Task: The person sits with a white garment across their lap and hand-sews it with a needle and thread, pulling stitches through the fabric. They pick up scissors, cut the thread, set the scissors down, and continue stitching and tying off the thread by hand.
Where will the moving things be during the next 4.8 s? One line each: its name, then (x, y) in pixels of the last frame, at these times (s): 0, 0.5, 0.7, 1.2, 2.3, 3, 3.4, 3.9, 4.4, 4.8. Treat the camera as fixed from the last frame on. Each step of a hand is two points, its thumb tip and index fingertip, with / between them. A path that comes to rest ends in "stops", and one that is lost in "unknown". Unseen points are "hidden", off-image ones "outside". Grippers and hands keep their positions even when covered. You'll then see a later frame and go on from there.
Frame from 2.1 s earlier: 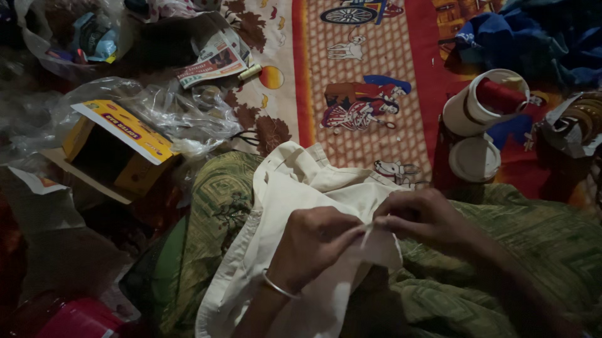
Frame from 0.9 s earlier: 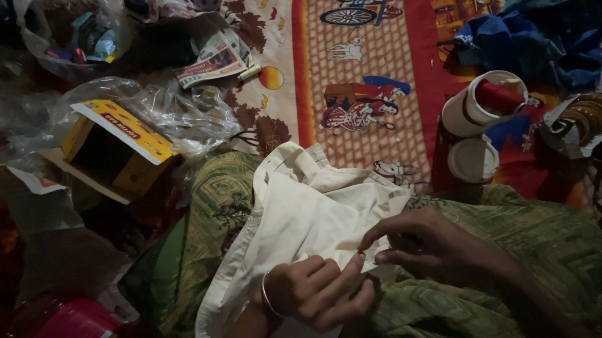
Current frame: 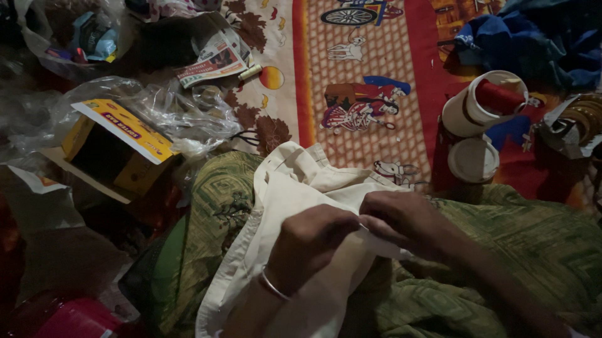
sewing needle with white thread: (362, 225) (363, 228) (363, 229) hidden hidden hidden (366, 234) (370, 234) (374, 247) (370, 247)
left hand: (352, 228)/(351, 218) (351, 229)/(356, 217) (351, 228)/(355, 215) (358, 221)/(362, 209) (355, 226)/(361, 212) (354, 236)/(353, 194) (356, 248)/(356, 200) (347, 261)/(358, 246) (348, 272)/(355, 259) (357, 255)/(350, 237)
right hand: (364, 222)/(372, 220) (370, 231)/(374, 219) (372, 234)/(374, 222) (367, 207)/(367, 185) (369, 218)/(367, 214) (375, 221)/(367, 211) (378, 228)/(373, 216) (388, 234)/(387, 223) (386, 248)/(387, 234) (382, 246)/(383, 235)

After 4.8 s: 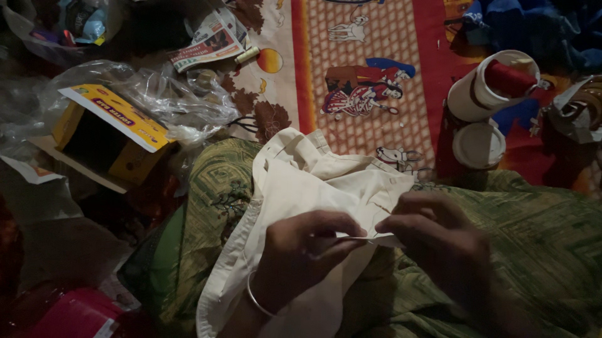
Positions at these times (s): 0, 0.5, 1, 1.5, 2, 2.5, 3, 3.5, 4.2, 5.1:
sewing needle with white thread: (373, 235) (373, 228) (374, 228) (369, 232) hidden hidden hidden (369, 212) (376, 210) (369, 219)
left hand: (360, 242)/(353, 225) (363, 237)/(347, 197) (360, 232)/(346, 196) (356, 240)/(342, 198) (356, 249)/(343, 198) (355, 252)/(343, 200) (361, 249)/(348, 197) (356, 221)/(347, 183) (362, 218)/(352, 178) (359, 231)/(350, 177)
right hand: (386, 234)/(386, 223) (377, 232)/(374, 232) (377, 234)/(374, 232) (377, 236)/(374, 232) (378, 233)/(374, 226) (379, 240)/(374, 235) (378, 241)/(375, 236) (378, 217)/(373, 214) (379, 214)/(375, 212) (389, 226)/(381, 214)

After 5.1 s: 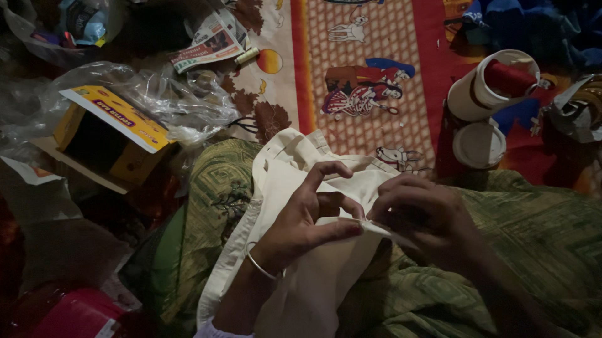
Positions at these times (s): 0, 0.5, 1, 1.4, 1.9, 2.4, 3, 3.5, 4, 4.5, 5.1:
sewing needle with white thread: (367, 220) (367, 213) (367, 201) (364, 191) (368, 193) (382, 192) (525, 169) (547, 185) (489, 148) (339, 199) (344, 208)
left hand: (357, 232)/(347, 178) (354, 224)/(345, 177) (356, 214)/(344, 176) (351, 196)/(336, 164) (351, 195)/(359, 189) (342, 189)/(341, 187) (324, 196)/(325, 193) (312, 193)/(312, 189) (309, 200)/(318, 197) (319, 199)/(330, 203) (326, 196)/(334, 198)
right hand: (387, 227)/(380, 215) (385, 218)/(381, 206) (381, 209)/(374, 200) (371, 199)/(366, 185) (378, 196)/(379, 186) (397, 192)/(406, 189) (570, 141)/(565, 131) (555, 143)/(558, 131) (480, 167)/(481, 147) (353, 209)/(350, 194) (364, 220)/(356, 209)

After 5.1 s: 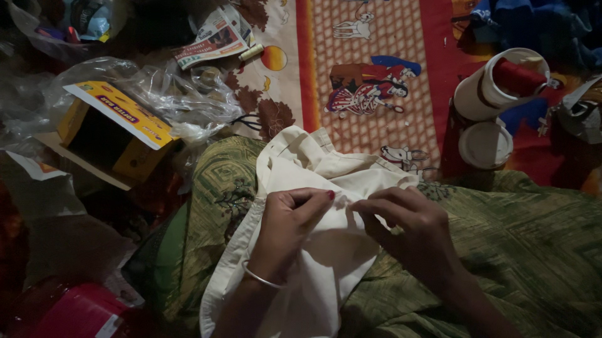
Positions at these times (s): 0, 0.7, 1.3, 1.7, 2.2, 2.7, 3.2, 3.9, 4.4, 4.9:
sewing needle with white thread: (347, 207) (348, 203) (360, 198) (364, 197) (364, 198) (360, 204) (370, 196) (365, 207) (370, 215) (377, 226)
left hand: (329, 195)/(337, 196) (332, 201)/(343, 208) (316, 160)/(358, 203) (317, 153)/(357, 194) (326, 171)/(353, 181) (354, 213)/(350, 177) (351, 216)/(348, 175) (348, 208)/(344, 171) (359, 223)/(355, 170) (351, 236)/(358, 224)
right hand: (366, 219)/(359, 208) (368, 217)/(360, 202) (367, 206)/(366, 193) (372, 204)/(371, 191) (374, 206)/(371, 193) (374, 211)/(372, 199) (379, 204)/(379, 189) (376, 213)/(375, 205) (372, 224)/(371, 198) (383, 221)/(398, 221)

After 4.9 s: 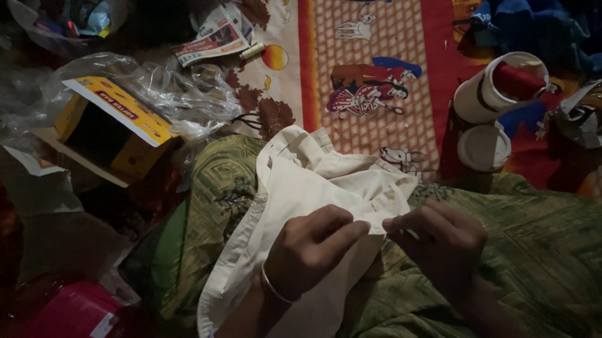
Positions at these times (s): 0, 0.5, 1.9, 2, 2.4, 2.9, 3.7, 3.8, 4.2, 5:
sewing needle with white thread: (378, 226) (376, 232) (383, 212) (379, 216) (387, 214) (367, 212) (394, 204) (399, 186) (387, 201) (370, 220)
left hand: (353, 236)/(360, 224) (353, 242)/(365, 227) (358, 232)/(368, 216) (362, 231)/(370, 215) (358, 232)/(367, 215) (361, 219)/(355, 210) (346, 203)/(343, 195) (346, 213)/(345, 200) (353, 246)/(364, 230) (365, 235)/(367, 220)
right hand: (384, 222)/(400, 221) (390, 231)/(395, 221) (394, 217)/(400, 203) (390, 225)/(394, 210) (395, 220)/(403, 207) (377, 222)/(389, 201) (408, 200)/(411, 197) (415, 195)/(416, 181) (416, 209)/(411, 180) (382, 231)/(382, 215)

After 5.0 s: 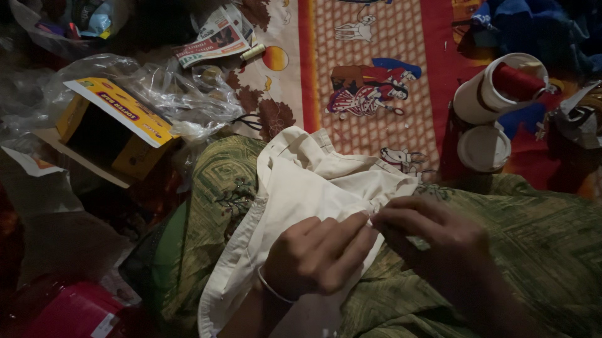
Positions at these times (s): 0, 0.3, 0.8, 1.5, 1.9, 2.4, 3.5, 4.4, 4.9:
white garment: (305, 221) (305, 220) (304, 223) (305, 222) (314, 217) (337, 208) (351, 206) (367, 215) (354, 215)
sewing needle with white thread: (371, 221) (377, 223) (385, 205) (395, 187) hidden hidden hidden hidden hidden
yellow-handled scissors: hidden hidden hidden hidden hidden hidden (567, 283) (436, 256) (404, 230)
left hand: (365, 235)/(367, 220) (369, 238)/(372, 226) (368, 210)/(369, 201) (361, 209)/(367, 197) (350, 201)/(364, 185) (371, 196)/(384, 180) (410, 221)/(418, 186) (389, 202)/(384, 160) (369, 206)/(363, 161)
right hand: (383, 232)/(382, 215) (383, 236)/(388, 219) (395, 211)/(392, 198) (412, 183)/(407, 172) (417, 158)/(417, 142) outside (582, 283)/(586, 281) (440, 276)/(413, 271) (404, 246)/(390, 249)

